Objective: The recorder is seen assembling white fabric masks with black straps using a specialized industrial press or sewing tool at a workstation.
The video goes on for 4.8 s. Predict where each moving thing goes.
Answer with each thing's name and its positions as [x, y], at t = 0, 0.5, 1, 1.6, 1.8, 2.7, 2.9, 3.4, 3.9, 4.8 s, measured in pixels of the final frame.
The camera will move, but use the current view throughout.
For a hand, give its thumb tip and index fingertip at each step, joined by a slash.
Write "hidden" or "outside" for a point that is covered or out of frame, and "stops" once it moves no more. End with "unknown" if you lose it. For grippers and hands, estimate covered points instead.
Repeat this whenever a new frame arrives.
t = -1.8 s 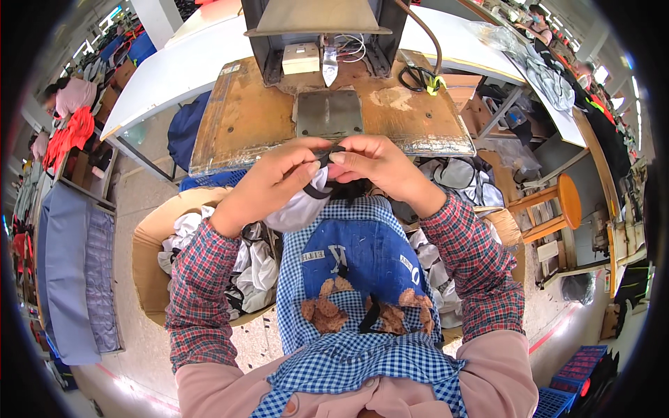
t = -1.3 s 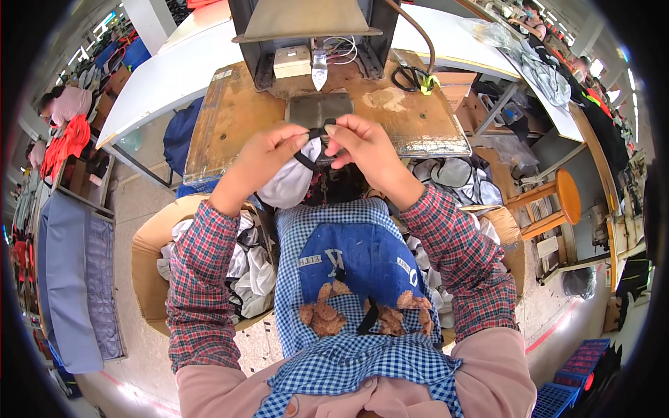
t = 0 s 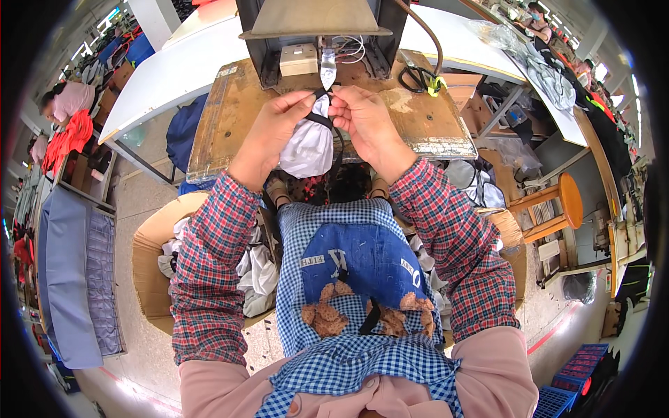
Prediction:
white fabric mask with black trim: [308, 143] [309, 142] [309, 142] [296, 173] [303, 190] [306, 207] [306, 208] [338, 229] [342, 242] [348, 251]
left hand: [312, 101]/[320, 99] [310, 101]/[317, 97] [310, 100]/[317, 96] [303, 127]/[311, 128] [317, 148]/[322, 150] [325, 163]/[325, 163] [330, 173]/[323, 165] [337, 204]/[330, 189] [325, 211]/[323, 208] [331, 211]/[315, 218]
right hand: [337, 89]/[334, 94] [338, 87]/[333, 96] [339, 85]/[334, 95] [343, 132]/[341, 140] [339, 142]/[341, 130] [340, 151]/[344, 150] [350, 144]/[348, 151] [348, 191]/[334, 178] [343, 204]/[335, 188] [345, 192]/[347, 185]

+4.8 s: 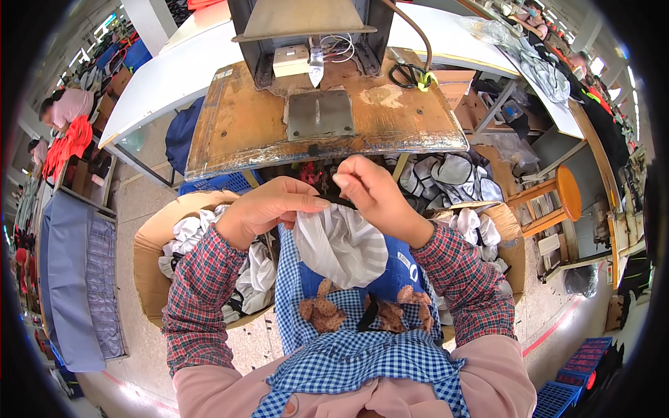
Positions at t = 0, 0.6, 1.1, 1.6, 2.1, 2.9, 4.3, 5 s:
white fabric mask with black trim: [341, 242] [326, 236] [331, 239] [337, 234] [325, 239] [357, 235] [451, 240] hidden
left hand: [323, 204]/[307, 211] [310, 209]/[299, 218] [309, 198]/[308, 207] [317, 208]/[317, 207] [319, 201]/[326, 201] [331, 206]/[328, 198] [126, 349]/[128, 341] [189, 300]/[180, 304]
right hand: [336, 185]/[338, 178] [326, 174]/[313, 177] [322, 194]/[323, 188] [324, 187]/[324, 177] [326, 190]/[333, 184] [365, 212]/[369, 212] [447, 245]/[448, 234] [437, 240]/[435, 234]

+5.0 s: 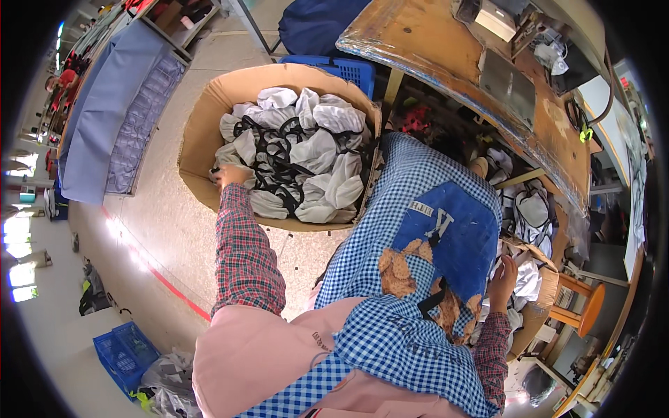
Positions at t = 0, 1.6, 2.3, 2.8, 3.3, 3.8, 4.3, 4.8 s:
white fabric mask with black trim: [236, 176] [454, 204] [463, 214] [473, 229] [495, 251] [491, 241] [481, 229] [490, 261]
right hand: [503, 264]/[504, 258] [467, 228]/[474, 211] [472, 238]/[478, 222] [491, 254]/[507, 235] [521, 245]/[520, 216] [501, 228]/[497, 215] unknown

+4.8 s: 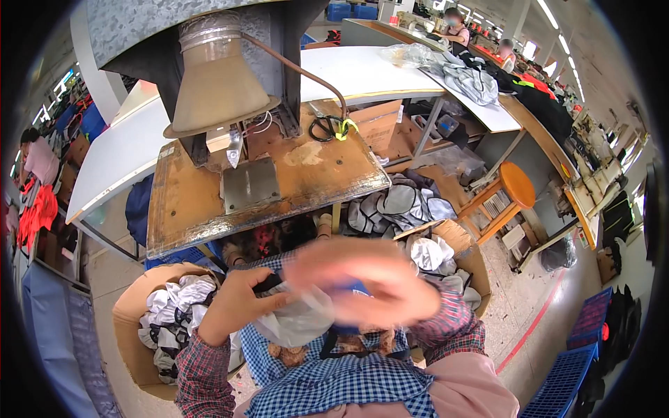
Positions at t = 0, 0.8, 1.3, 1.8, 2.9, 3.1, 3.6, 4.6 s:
white fabric mask with black trim: [293, 317] [284, 333] [280, 318] [275, 323] [247, 282] [244, 277] [246, 276] [242, 262]
left hand: [289, 299]/[279, 287] [296, 316]/[295, 305] [285, 300]/[280, 286] [281, 304]/[279, 289] [253, 259]/[262, 251] [251, 254]/[261, 245] [252, 254]/[264, 245] [251, 239]/[258, 229]
right hand: [326, 317]/[301, 277] [291, 299]/[277, 284] [287, 288]/[287, 280] [289, 294]/[279, 282] [279, 249]/[279, 241] [278, 244]/[278, 237] [279, 244]/[278, 236] [276, 224]/[277, 219]

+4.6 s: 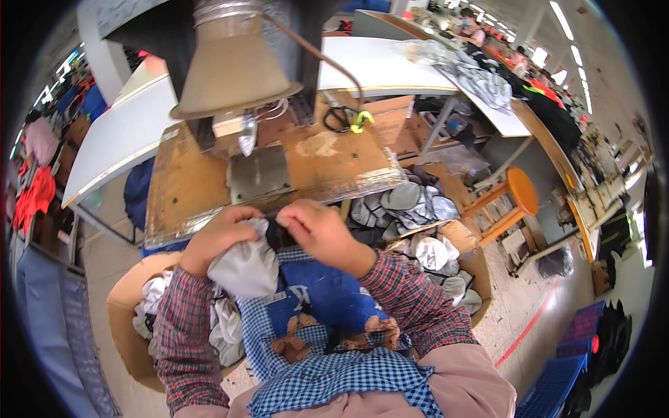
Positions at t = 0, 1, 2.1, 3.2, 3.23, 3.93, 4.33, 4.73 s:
white fabric mask with black trim: [247, 261] [225, 196] [225, 195] [229, 236] [229, 240] [257, 247] [247, 282] [243, 260]
left hand: [257, 237]/[264, 224] [230, 178]/[238, 165] [234, 164]/[241, 155] [237, 205]/[246, 192] [238, 212]/[247, 199] [253, 242]/[247, 221] [254, 255]/[252, 256] [249, 227]/[246, 228]
right hand: [286, 221]/[286, 216] [263, 158]/[264, 158] [266, 153]/[264, 154] [256, 186]/[251, 193] [253, 193]/[249, 201] [259, 223]/[262, 225] [263, 239]/[262, 246] [264, 215]/[264, 221]

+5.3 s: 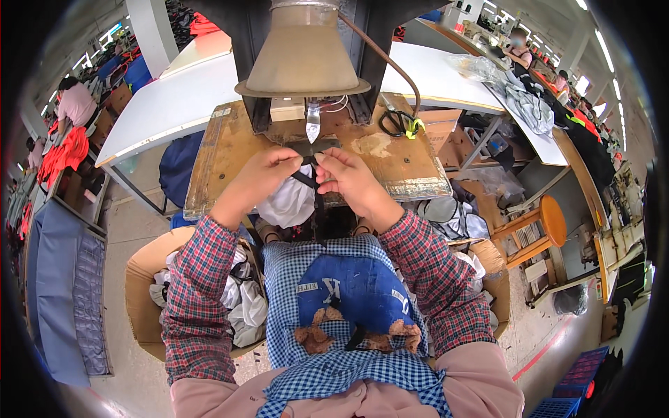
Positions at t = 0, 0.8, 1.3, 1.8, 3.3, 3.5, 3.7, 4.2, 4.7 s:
white fabric mask with black trim: [287, 198] [291, 187] [295, 186] [296, 187] [297, 183] [295, 185] [291, 192] [326, 234] [341, 250]
left hand: [298, 162]/[298, 167] [302, 148]/[305, 150] [301, 146]/[306, 150] [301, 144]/[307, 149] [300, 144]/[306, 149] [297, 144]/[303, 149] [293, 151]/[298, 155] [318, 203]/[313, 205] [309, 224]/[319, 220]
right hand: [319, 156]/[315, 165] [322, 141]/[319, 149] [323, 141]/[320, 147] [326, 140]/[321, 146] [330, 135]/[326, 144] [331, 135]/[328, 144] [340, 139]/[336, 151] [336, 218]/[333, 199] [364, 221]/[348, 206]

